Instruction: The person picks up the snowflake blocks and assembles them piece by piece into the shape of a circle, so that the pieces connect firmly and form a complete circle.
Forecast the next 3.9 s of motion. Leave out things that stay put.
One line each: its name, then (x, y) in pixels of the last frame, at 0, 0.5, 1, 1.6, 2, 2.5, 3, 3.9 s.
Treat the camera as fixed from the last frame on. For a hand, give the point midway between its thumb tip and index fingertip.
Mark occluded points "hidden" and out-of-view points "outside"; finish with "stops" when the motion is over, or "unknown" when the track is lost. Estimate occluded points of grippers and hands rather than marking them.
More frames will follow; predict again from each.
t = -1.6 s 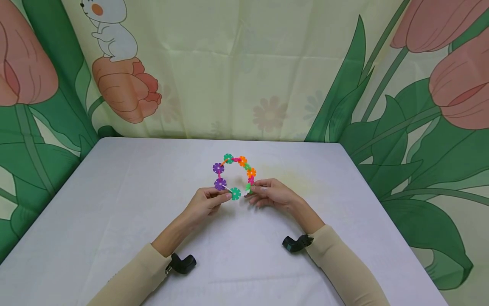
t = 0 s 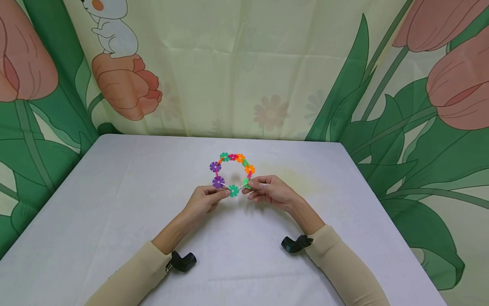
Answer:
ring of colorful snowflake blocks: (232, 174) (231, 173) (231, 172) (231, 173) (232, 173) (232, 173) (232, 173) (236, 184)
right hand: (249, 187) (248, 186) (246, 186) (247, 186) (247, 187) (247, 187) (246, 187) (254, 196)

